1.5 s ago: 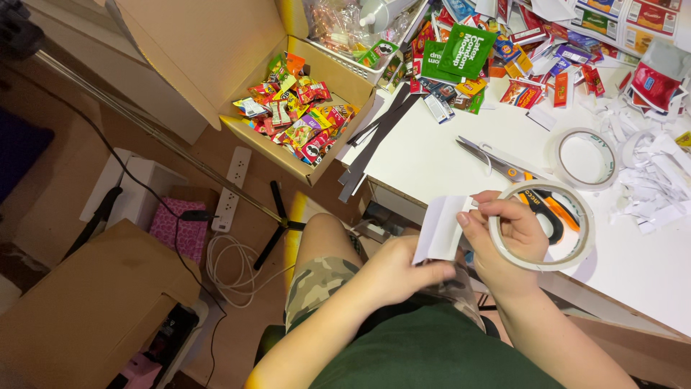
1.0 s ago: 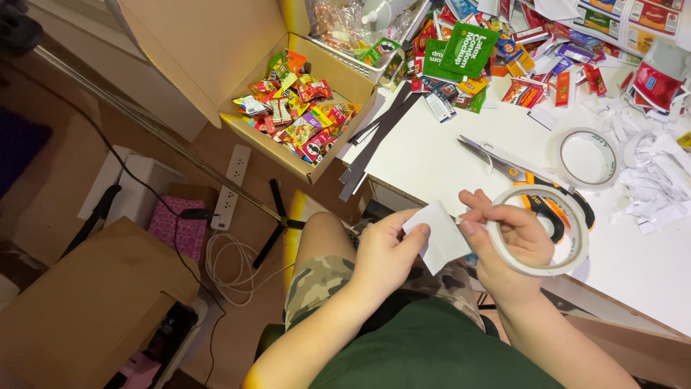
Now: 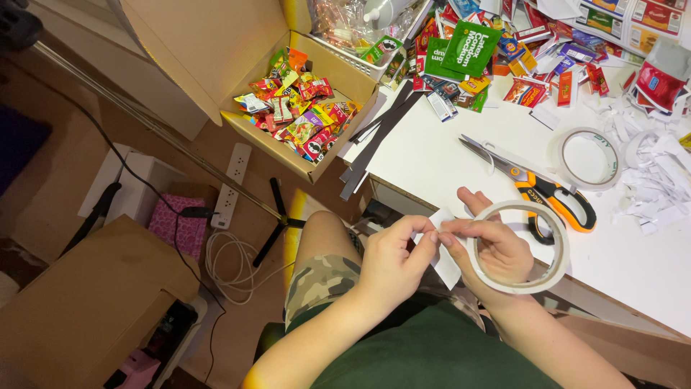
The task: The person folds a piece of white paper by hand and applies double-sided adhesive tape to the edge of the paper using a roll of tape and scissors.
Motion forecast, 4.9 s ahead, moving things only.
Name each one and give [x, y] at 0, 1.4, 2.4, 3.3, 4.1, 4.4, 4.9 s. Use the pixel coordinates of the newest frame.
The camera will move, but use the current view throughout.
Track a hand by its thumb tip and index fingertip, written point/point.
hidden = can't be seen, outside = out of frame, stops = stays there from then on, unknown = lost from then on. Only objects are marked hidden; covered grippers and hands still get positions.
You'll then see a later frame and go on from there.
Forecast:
white double-sided tape roll: [518, 246] [536, 218] [526, 222] [543, 247] [540, 273] [534, 282] [532, 282]
folded white paper piece: [444, 247] [455, 189] [452, 185] hidden hidden hidden hidden
left hand: [431, 233]/[433, 236] [442, 187]/[430, 168] [447, 251]/[448, 249] [422, 247]/[422, 237] [420, 262]/[426, 255] [415, 263]/[412, 261] [435, 257]/[436, 255]
right hand: [436, 237]/[458, 236] [481, 247]/[474, 241] [472, 243]/[459, 213] [463, 227]/[467, 226] [454, 260]/[476, 249] [449, 272]/[469, 261] [453, 262]/[467, 248]

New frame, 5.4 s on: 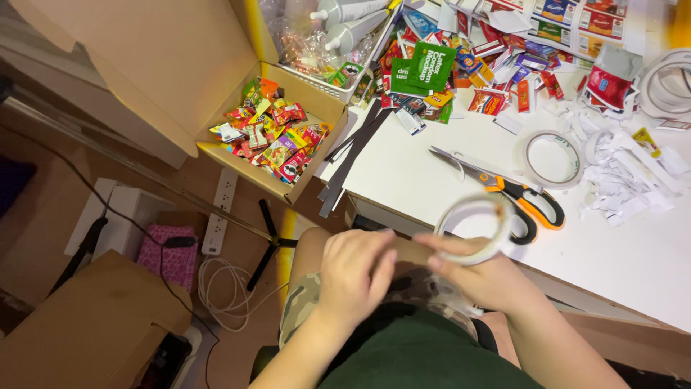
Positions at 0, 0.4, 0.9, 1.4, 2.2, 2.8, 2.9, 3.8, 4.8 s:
white double-sided tape roll: [473, 229] [432, 279] [424, 225] [402, 216] [406, 227] [403, 239] [400, 243] [389, 257] [402, 291]
orange and black scissors: [500, 187] [500, 187] [497, 186] [486, 191] [482, 232] [482, 245] [479, 246] [479, 217] [509, 184]
short white tape strip: hidden hidden hidden hidden [420, 184] [404, 178] [404, 181] [387, 188] [424, 237]
left hand: [391, 252]/[392, 236] [422, 270]/[434, 262] [405, 237]/[405, 236] [396, 233]/[395, 201] [384, 224]/[394, 198] [391, 234]/[397, 200] [392, 238]/[397, 202] [376, 242]/[381, 203] [400, 273]/[417, 249]
right hand: [431, 260]/[417, 239] [439, 289]/[452, 288] [503, 214]/[494, 187] [500, 228]/[499, 200] [504, 256]/[479, 228] [516, 263]/[485, 243] [515, 269]/[481, 246] [516, 242]/[485, 218] [446, 232]/[438, 211]

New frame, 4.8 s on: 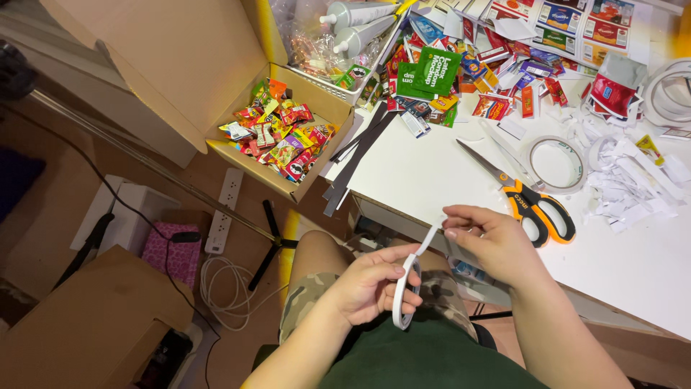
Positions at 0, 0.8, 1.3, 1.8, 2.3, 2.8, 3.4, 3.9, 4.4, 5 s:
white double-sided tape roll: [406, 292] [432, 292] [411, 268] [388, 191] [382, 179] stops
red printed wrapper with white back: [492, 106] [492, 106] [492, 106] [492, 106] [490, 107] [486, 122] [416, 236] [425, 236] [423, 222] [437, 199]
short white tape strip: [429, 238] [457, 246] [456, 248] stops
left hand: [404, 273]/[421, 250] [436, 275]/[447, 253] [408, 275]/[417, 254] [393, 228]/[411, 205] [401, 218]/[408, 204] [400, 224]/[405, 214] [410, 232]/[403, 212] [418, 241]/[409, 224] [407, 231]/[409, 240] [390, 206]/[397, 198]
right hand: [450, 233]/[443, 212] [470, 227]/[472, 222] [471, 214]/[469, 212] [473, 172]/[470, 166] [496, 123]/[493, 94] [491, 140]/[485, 114] [432, 244]/[418, 214] [438, 256]/[417, 216] [447, 229]/[442, 231] [459, 216]/[440, 210]

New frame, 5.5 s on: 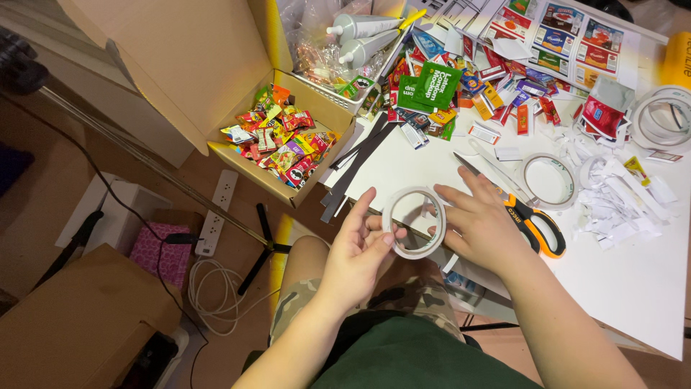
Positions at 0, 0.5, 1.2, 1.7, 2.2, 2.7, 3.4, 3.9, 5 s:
white double-sided tape roll: [413, 223] [451, 243] [505, 232] [531, 240] [518, 239] [510, 246] [498, 238] [458, 250] [442, 236]
red printed wrapper with white back: [438, 211] [441, 206] [441, 206] [440, 207] [429, 218] [412, 222] [404, 220] [352, 208] [363, 211]
left hand: [389, 237]/[370, 194] [419, 261]/[415, 220] [424, 252]/[428, 249] [423, 212]/[414, 210] [417, 232]/[424, 222] [408, 240]/[416, 230] [403, 237]/[414, 235] [353, 225]/[364, 223] [361, 232]/[374, 232]
right hand: [436, 225]/[435, 208] [423, 289]/[421, 243] [449, 248]/[454, 245] [457, 240]/[483, 234] [444, 240]/[473, 233] [440, 244]/[468, 241] [424, 237]/[448, 234] [377, 258]/[388, 257] [377, 225]/[394, 217]

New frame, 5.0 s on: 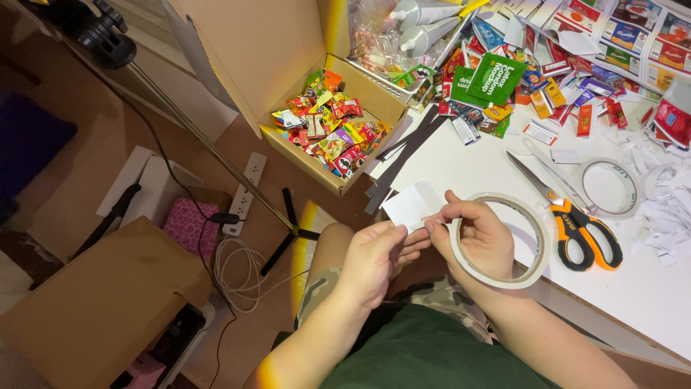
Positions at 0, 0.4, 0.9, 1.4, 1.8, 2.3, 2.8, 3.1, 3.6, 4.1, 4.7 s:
white double-sided tape roll: [500, 240] [493, 242] [478, 231] [464, 220] [447, 217] [441, 211] [438, 211] [443, 214] [447, 248] [413, 209] [419, 207]
red printed wrapper with white back: [412, 206] [408, 207] [389, 211] [378, 210] [369, 201] [363, 198] [361, 200] [366, 199] [307, 203] [341, 220] [350, 214]
left hand: [406, 227]/[419, 228] [409, 226]/[416, 226] [390, 229]/[396, 234] [379, 231]/[386, 235] [387, 215]/[375, 200] [375, 209]/[373, 206] [372, 214]/[377, 221] [376, 213]/[378, 219] [315, 212]/[319, 217] [354, 230]/[349, 233] [352, 226]/[336, 206]
right hand: [426, 222]/[446, 216] [426, 223]/[441, 220] [409, 219]/[424, 209] [398, 220]/[415, 202] [384, 210]/[402, 194] [381, 208]/[397, 193] [375, 216]/[391, 204] [383, 215]/[399, 210] [376, 247]/[393, 244] [349, 216]/[374, 185] [359, 211]/[380, 183]

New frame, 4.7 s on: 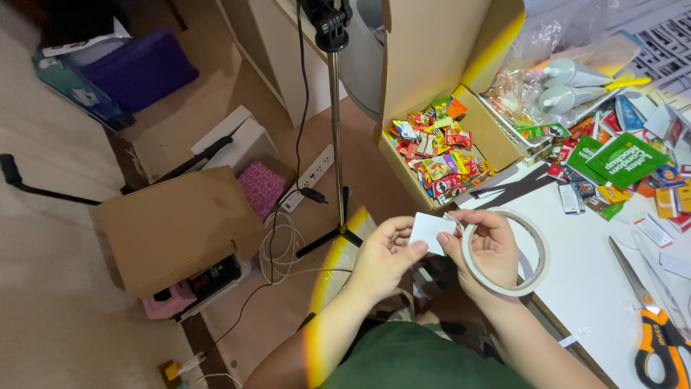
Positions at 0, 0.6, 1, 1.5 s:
white double-sided tape roll: [504, 253] [503, 267] [498, 271] [489, 275]
left hand: [431, 245]/[419, 222] [419, 229]/[428, 217] [434, 244]/[435, 237] [425, 242]/[428, 240]
right hand: [441, 234]/[472, 216] [448, 236]/[472, 227] [441, 238]/[467, 233] [435, 235]/[460, 228]

